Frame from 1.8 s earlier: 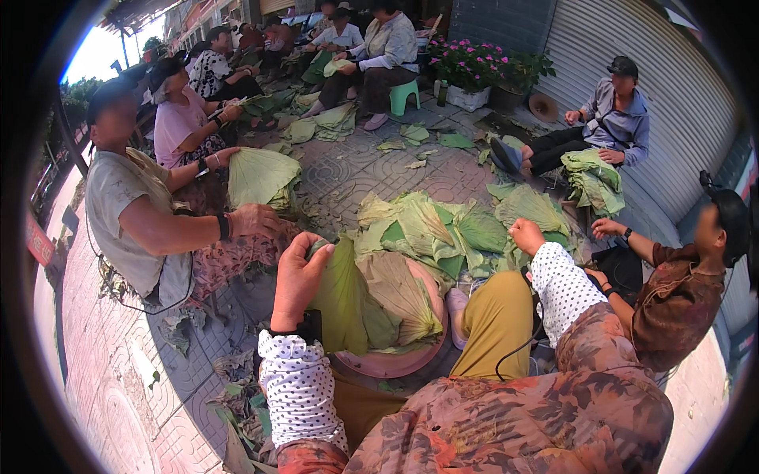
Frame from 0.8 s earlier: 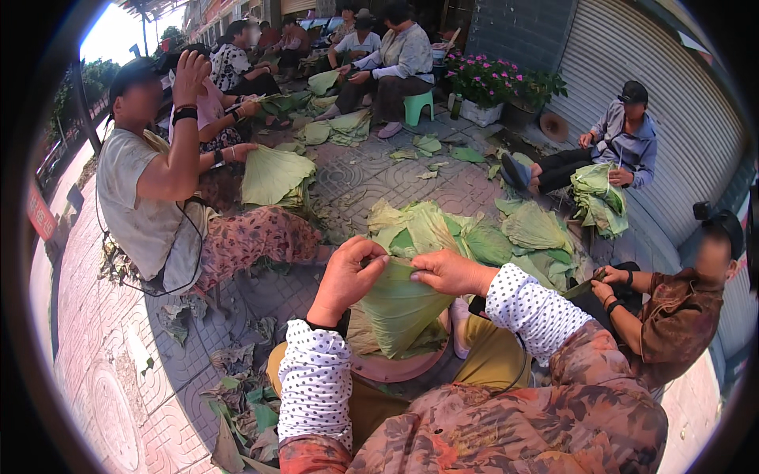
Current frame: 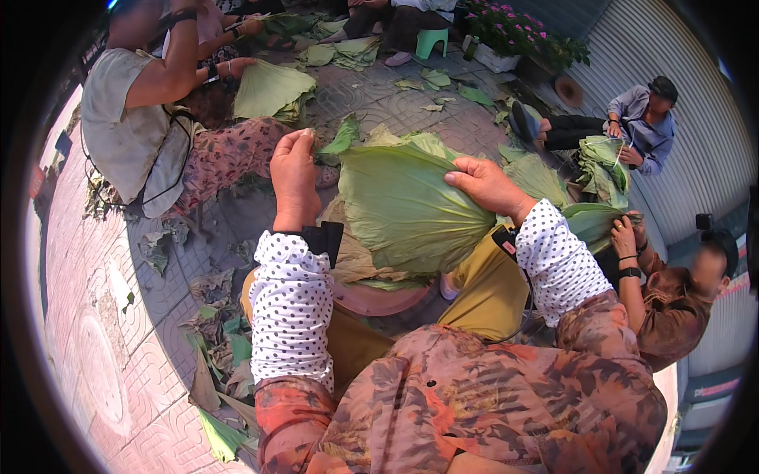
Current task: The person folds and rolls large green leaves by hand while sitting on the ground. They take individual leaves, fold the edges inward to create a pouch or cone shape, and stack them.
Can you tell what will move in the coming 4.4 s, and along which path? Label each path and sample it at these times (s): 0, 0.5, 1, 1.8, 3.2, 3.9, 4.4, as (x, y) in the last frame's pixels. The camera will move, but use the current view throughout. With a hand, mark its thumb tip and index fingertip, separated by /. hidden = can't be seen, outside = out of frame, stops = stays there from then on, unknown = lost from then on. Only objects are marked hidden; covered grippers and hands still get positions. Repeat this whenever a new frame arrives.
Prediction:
large green lotus leaf: (409, 207) (489, 149) (481, 140) (421, 223) (476, 205) (482, 204) (465, 214)
left hand: (308, 132)/(310, 131) (225, 165)/(204, 176) (443, 195)/(432, 157) (426, 178)/(431, 177) (452, 158)/(445, 154) (454, 157)/(446, 151) (447, 162)/(442, 162)
right hand: (447, 182)/(451, 188) (523, 136)/(513, 139) (506, 112)/(495, 111) (437, 178)/(422, 133) (465, 159)/(455, 150) (468, 156)/(460, 148) (456, 164)/(453, 159)

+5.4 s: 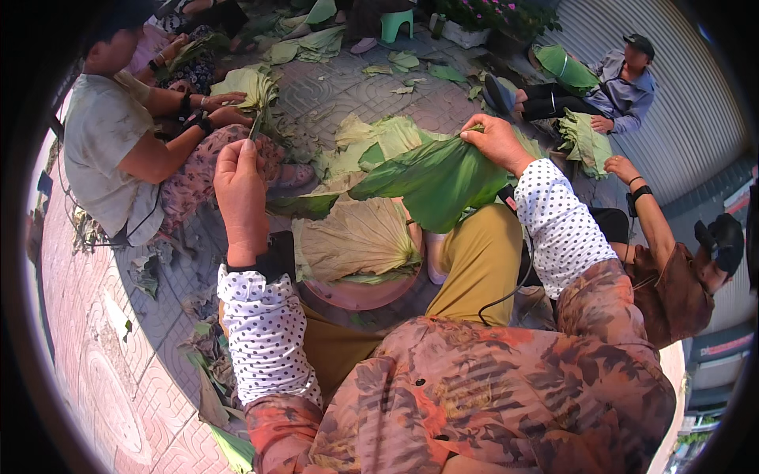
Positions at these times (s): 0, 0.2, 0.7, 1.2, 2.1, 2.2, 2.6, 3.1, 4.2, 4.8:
large green lotus leaf: (439, 178) (455, 173) (421, 138) (354, 218) (353, 211) (359, 201) (349, 200) (348, 204) (349, 229) (342, 227)
torn dark green leaf strip: (299, 205) (256, 229) (255, 245) (263, 236) hidden hidden hidden hidden hidden hidden
left hand: (247, 140)/(256, 142) (183, 168)/(191, 166) (199, 166)/(204, 165) (214, 158)/(219, 156) (334, 186)/(347, 199) (361, 215)/(374, 221) (345, 208)/(356, 203) (326, 221)/(325, 223) (316, 266)/(319, 274) (299, 269)/(293, 268)
right hand: (463, 134)/(465, 131) (471, 134)/(477, 132) (410, 92)/(416, 92) (381, 257)/(364, 244) (412, 221)/(403, 217) (417, 209)/(408, 203) (416, 211)/(405, 203) (403, 230)/(391, 224) (403, 264)/(389, 247) (401, 265)/(381, 248)

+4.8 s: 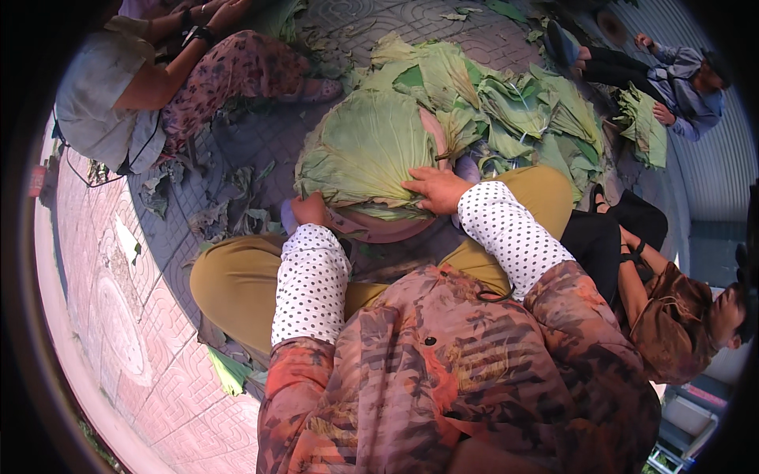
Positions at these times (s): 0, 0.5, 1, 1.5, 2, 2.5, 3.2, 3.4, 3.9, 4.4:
torn dark green leaf strip: hidden (351, 226) (403, 243) (395, 265) (398, 284) (387, 272) (401, 249) (416, 237) (480, 204) (218, 209)
left hand: (307, 193)/(301, 192) (285, 182)/(303, 176) (374, 218)/(379, 216) (370, 247)/(370, 243) (386, 262)/(381, 262) (379, 250)/(374, 247) (392, 229)/(389, 230) (413, 222)/(410, 222) (466, 191)/(462, 187) (166, 243)/(178, 195)
right hand: (416, 205)/(397, 183) (401, 208)/(391, 176) (389, 220)/(384, 219) (383, 248)/(379, 244) (386, 269)/(380, 265) (377, 248)/(372, 248) (389, 224)/(384, 225) (402, 215)/(399, 217) (448, 188)/(443, 186) (430, 182)/(425, 184)

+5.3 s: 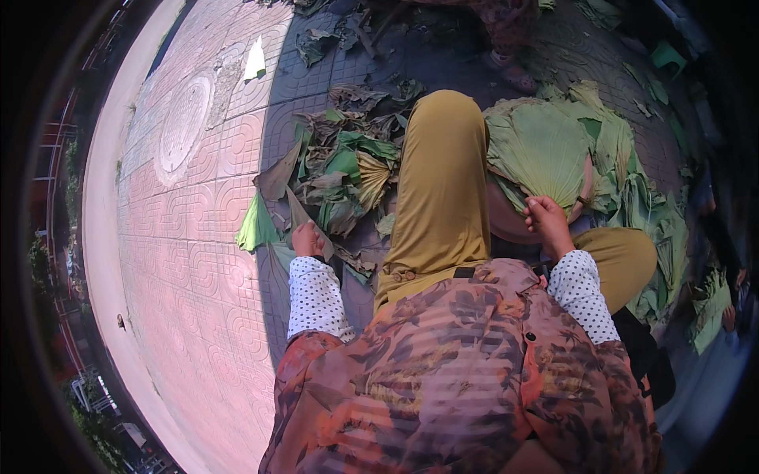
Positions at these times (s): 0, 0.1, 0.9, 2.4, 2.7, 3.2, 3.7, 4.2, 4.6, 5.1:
brown dried leaf piece: (304, 223) (300, 232) (293, 208) (285, 108) (271, 121) (315, 97) (356, 129) stops
heap of green and brown leaf scraps: (344, 166) (344, 166) (344, 166) (344, 166) (344, 166) (344, 166) (344, 166) (344, 166) (313, 183) (325, 171)
left hand: (308, 220)/(308, 222) (317, 238)/(319, 242) (282, 228)/(285, 223) (252, 92)/(253, 89) (249, 105)/(247, 100) (333, 103)/(334, 98) (379, 149)/(380, 139) (324, 219)/(340, 230) (332, 211)/(334, 210) (353, 188)/(358, 195)
right hand: (528, 200)/(525, 202) (526, 203)/(523, 205) (516, 223)/(513, 224) (521, 202)/(518, 201) (521, 203)/(517, 201) (517, 204)/(515, 204) (506, 222)/(505, 224) (508, 236)/(505, 236) stops

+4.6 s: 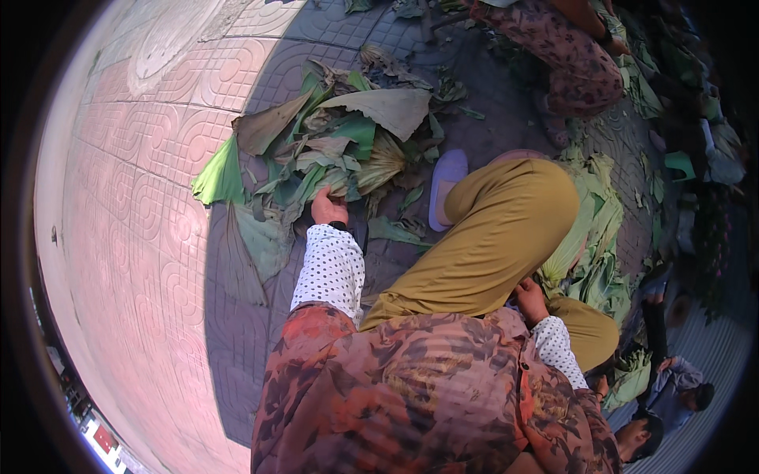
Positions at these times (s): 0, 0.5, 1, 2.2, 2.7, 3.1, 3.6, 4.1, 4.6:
pale gray-green leaf piece: (264, 241) (264, 241) (264, 241) (245, 155) (339, 122) (354, 98) stops
small shriveled brown leaf scrap: (304, 241) (304, 241) (304, 241) hidden hidden (332, 203) (361, 221) (395, 210) (427, 200)
heap of green and brown leaf scraps: (336, 152) (350, 140) (378, 140) stops
left hand: (329, 183)/(331, 182) (364, 165)/(364, 174) (308, 222)/(300, 232) (271, 155)/(266, 153) (354, 153)/(341, 146) (354, 218)/(340, 214) (396, 223)/(383, 209) (415, 212)/(419, 195) (409, 227)/(406, 215)
right hand: (514, 283)/(510, 281) (512, 281)/(508, 277) (517, 292)/(515, 288) (495, 287)/(497, 277) (505, 294)/(506, 284) (511, 291)/(515, 277) (525, 278)/(526, 267) (520, 275)/(517, 270) (524, 277)/(520, 272)

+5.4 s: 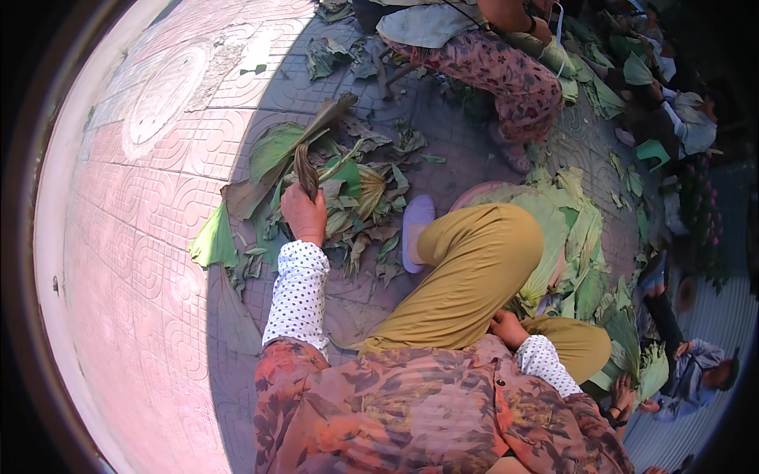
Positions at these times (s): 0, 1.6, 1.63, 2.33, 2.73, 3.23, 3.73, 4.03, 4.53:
heap of green and brown leaf scraps: (350, 190) (360, 165) (360, 165) (360, 165) (360, 165) (360, 165) (360, 165) (360, 165) hidden
right hand: (485, 319)/(483, 315) (518, 308)/(516, 298) (519, 308)/(517, 298) (517, 303)/(514, 295) (518, 306)/(514, 298) (516, 306)/(513, 298) (550, 297)/(545, 289) (612, 278)/(609, 270) (626, 268)/(624, 263)

